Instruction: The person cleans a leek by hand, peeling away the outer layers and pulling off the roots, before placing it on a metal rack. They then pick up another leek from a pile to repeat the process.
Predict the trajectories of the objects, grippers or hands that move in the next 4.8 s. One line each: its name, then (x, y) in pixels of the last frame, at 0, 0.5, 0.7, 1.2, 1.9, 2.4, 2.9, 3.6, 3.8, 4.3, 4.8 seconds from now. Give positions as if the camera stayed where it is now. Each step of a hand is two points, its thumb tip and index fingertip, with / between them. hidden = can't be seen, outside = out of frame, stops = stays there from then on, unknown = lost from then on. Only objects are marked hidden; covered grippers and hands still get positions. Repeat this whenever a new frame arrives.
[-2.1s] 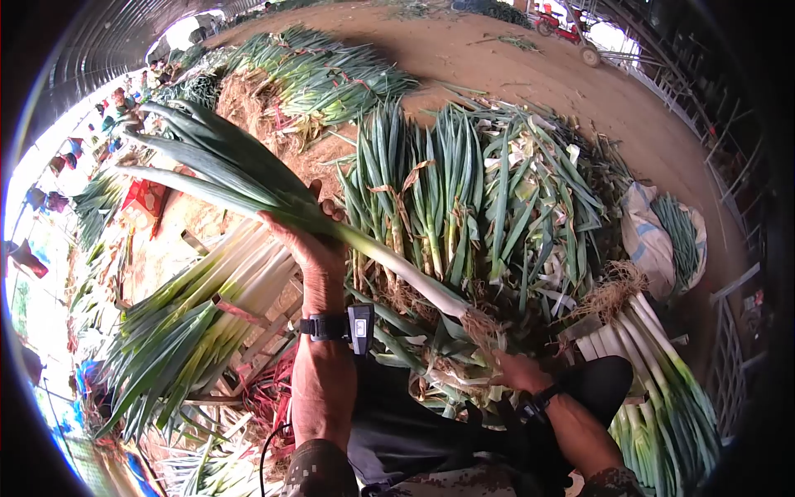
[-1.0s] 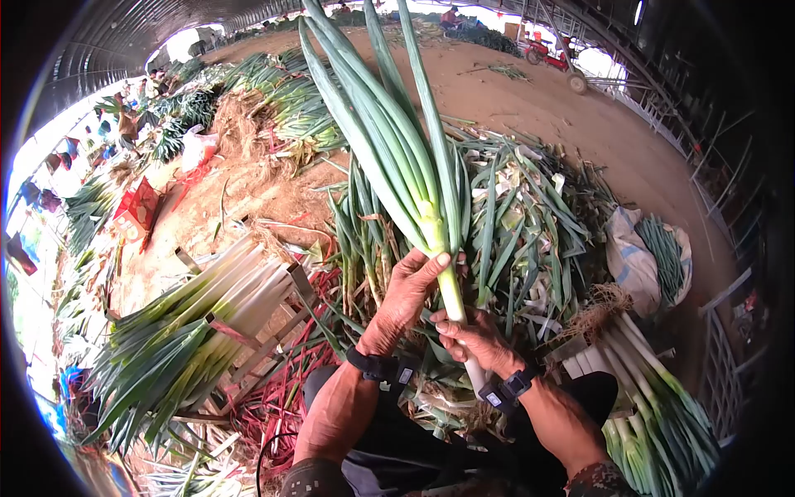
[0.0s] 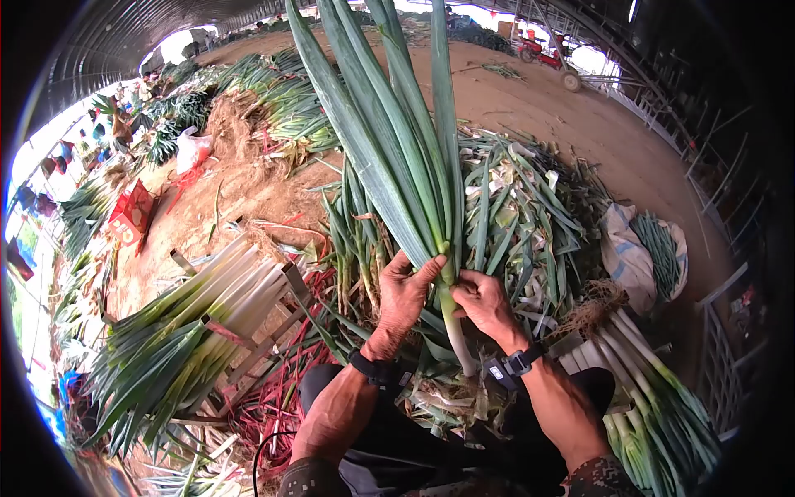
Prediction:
large leek with white stalk: (437, 242) (439, 242) (439, 242) (439, 243) (382, 258) (301, 254) (334, 254) (345, 250) (326, 251) (286, 254) (290, 259)
long outer leek leaf: (447, 130) (441, 135) (460, 149) (453, 143) (544, 210) (551, 231) (449, 261) stops
left hand: (442, 261)/(439, 246) (439, 260)/(436, 246) (429, 257)/(430, 239) (430, 256)/(430, 240) (354, 239)/(386, 242) (256, 234)/(293, 226) (313, 226)/(355, 207) (327, 232)/(382, 208) (309, 227)/(360, 203) (276, 233)/(313, 201) (274, 234)/(306, 208)
right hand: (453, 291)/(452, 280) (460, 288)/(454, 284) (475, 277)/(468, 276) (463, 284)/(459, 292) (494, 271)/(471, 269) (575, 303)/(564, 310) (466, 319)/(463, 302) (453, 300)/(449, 303) (477, 305)/(473, 310) (481, 340)/(480, 328) (459, 348)/(458, 338)

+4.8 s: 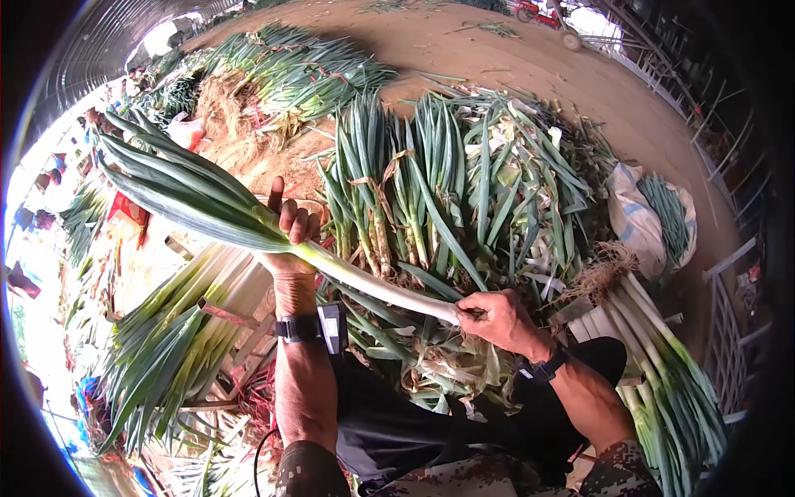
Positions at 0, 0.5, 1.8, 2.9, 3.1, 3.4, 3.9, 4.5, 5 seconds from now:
large leek with white stalk: (271, 232) (267, 230) (275, 236) (402, 185) (445, 189) (513, 226) (642, 305) (695, 362) (682, 365)
left hand: (253, 208)/(285, 177) (258, 210)/(286, 176) (251, 219)/(270, 205) (405, 204)/(401, 179) (440, 212)/(434, 181) (477, 251)/(473, 212) (538, 244)/(542, 218) (529, 244)/(524, 239) (541, 267)/(536, 267)
right hand: (460, 317)/(459, 306) (470, 317)/(470, 313) (469, 287)/(458, 300) (473, 286)/(468, 269) (475, 283)/(468, 254) (483, 275)/(468, 235) (618, 312)/(612, 290) (688, 385)/(696, 359) (671, 382)/(680, 363)

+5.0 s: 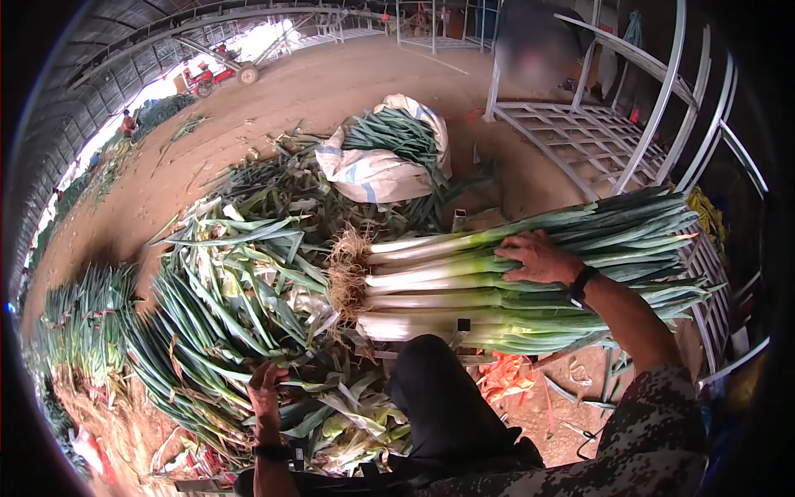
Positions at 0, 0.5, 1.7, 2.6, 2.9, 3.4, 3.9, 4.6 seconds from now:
large leek with white stalk: (503, 252) (494, 263) (505, 259) (503, 270) (501, 260) (498, 266) stops
left hand: (271, 366)/(275, 362) (369, 304)/(366, 289) (397, 281)/(400, 267) (394, 284)/(394, 275) (396, 276)/(396, 268) (394, 280)/(393, 274) (371, 248)/(376, 247) (398, 271)/(393, 273)
right hand: (508, 279)/(500, 252) (504, 272)/(499, 253) (517, 273)/(515, 233) (518, 284)/(509, 260) (516, 268)/(505, 251) (510, 279)/(504, 255) (511, 283)/(503, 253) (504, 278)/(497, 256)

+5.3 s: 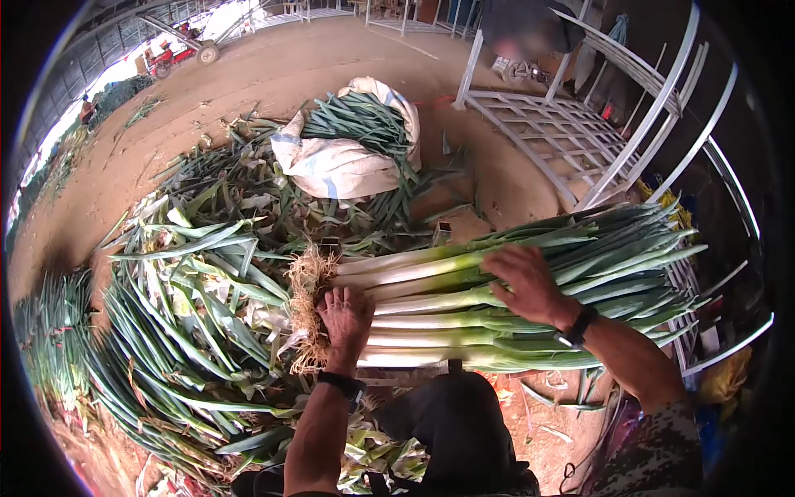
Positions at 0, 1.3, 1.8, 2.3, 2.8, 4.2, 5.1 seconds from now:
bunch of leek leaf scraps: (267, 441) (267, 441) (267, 441) (267, 441) (267, 441) (297, 463) (305, 465)
left hand: (369, 299)/(359, 295) (372, 301)/(367, 291) (369, 308)/(355, 288) (359, 296)/(344, 281) (190, 356)/(219, 345) (286, 457)/(255, 449) (298, 473)/(277, 480)
right hand: (494, 290)/(488, 264) (462, 314)/(467, 268) (461, 327)/(466, 269) (461, 327)/(465, 267) (462, 327)/(464, 269) (191, 450)/(187, 435) (269, 424)/(257, 398)

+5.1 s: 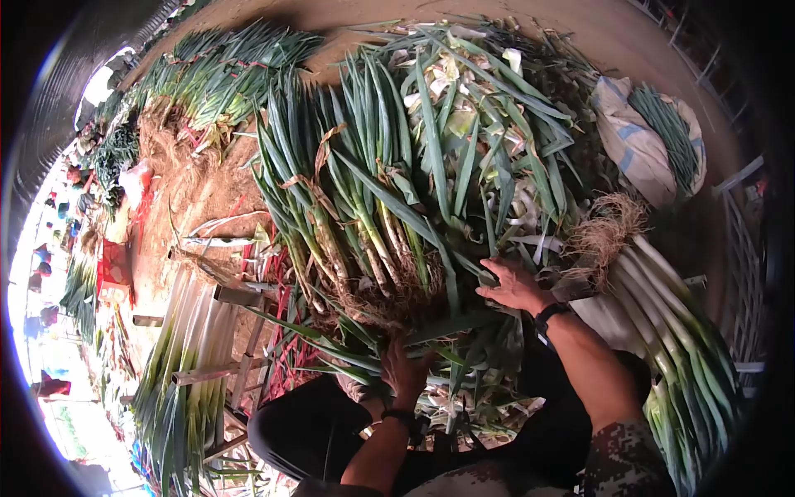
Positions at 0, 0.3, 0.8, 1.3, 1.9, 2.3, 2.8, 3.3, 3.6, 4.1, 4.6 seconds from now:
long outer leek leaf: (400, 209) (400, 209) (404, 279) (425, 234) hidden hidden hidden hidden hidden hidden hidden
bunch of leek leaf scraps: (435, 345) (419, 352) (428, 363) (453, 327) outside (457, 40) stops
leek with dirty roots: (395, 199) (395, 199) (395, 199) (395, 199) (395, 199) (395, 199) (395, 199) (388, 175) (416, 145) (417, 154) (430, 132)
left hand: (433, 351)/(399, 338) (432, 397)/(400, 391) (429, 367)/(443, 364) (445, 366)/(451, 350) (403, 338)/(410, 340) (429, 299)/(420, 292) (438, 252)/(404, 232) (393, 260)/(393, 252) (377, 260)/(377, 259) (445, 241)/(435, 237) (447, 236)/(464, 232)
right hand: (479, 292)/(484, 261) (460, 285)/(475, 253) (438, 389)/(430, 376) (469, 364)/(480, 339) (446, 102)/(438, 15) (495, 308)/(490, 267) (531, 322)/(525, 286) (492, 335)/(485, 303) (478, 336)/(471, 304) (482, 331)/(473, 302) (476, 328)/(467, 300)

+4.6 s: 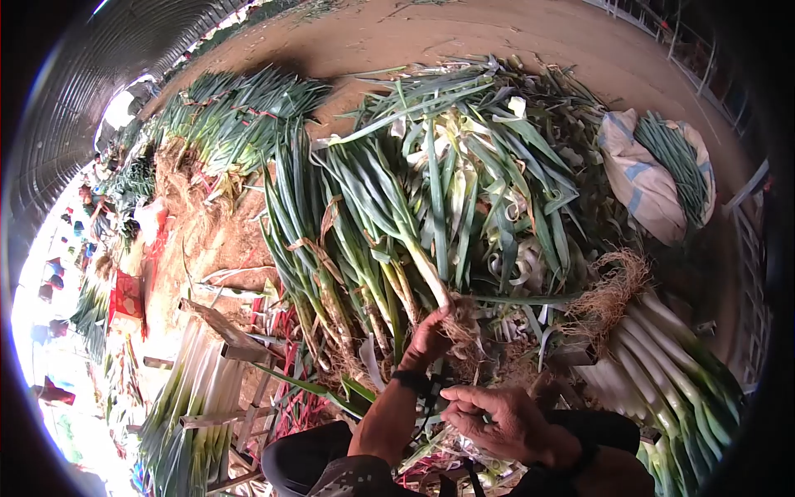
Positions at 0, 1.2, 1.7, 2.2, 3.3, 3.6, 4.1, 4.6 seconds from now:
leek with dirty roots: (407, 236) (352, 329) (358, 324) (340, 429) (380, 484) outside outside (159, 442)
pale green leek leaf: hidden hidden hidden hidden (313, 252) (399, 399) hidden hidden
left hand: (445, 308)/(463, 302) (352, 335)/(372, 335) (369, 331)/(382, 328) (411, 372)/(423, 356) (411, 361)/(417, 358) (416, 409)/(424, 404) (350, 381)/(370, 363) (223, 358)/(244, 356)
right hand: (453, 419)/(447, 391) (500, 358)/(491, 333) (498, 352)/(489, 328) (475, 352)/(465, 329) (447, 349)/(422, 323) (465, 357)/(422, 322) (380, 401)/(380, 369) (429, 445)/(445, 433)

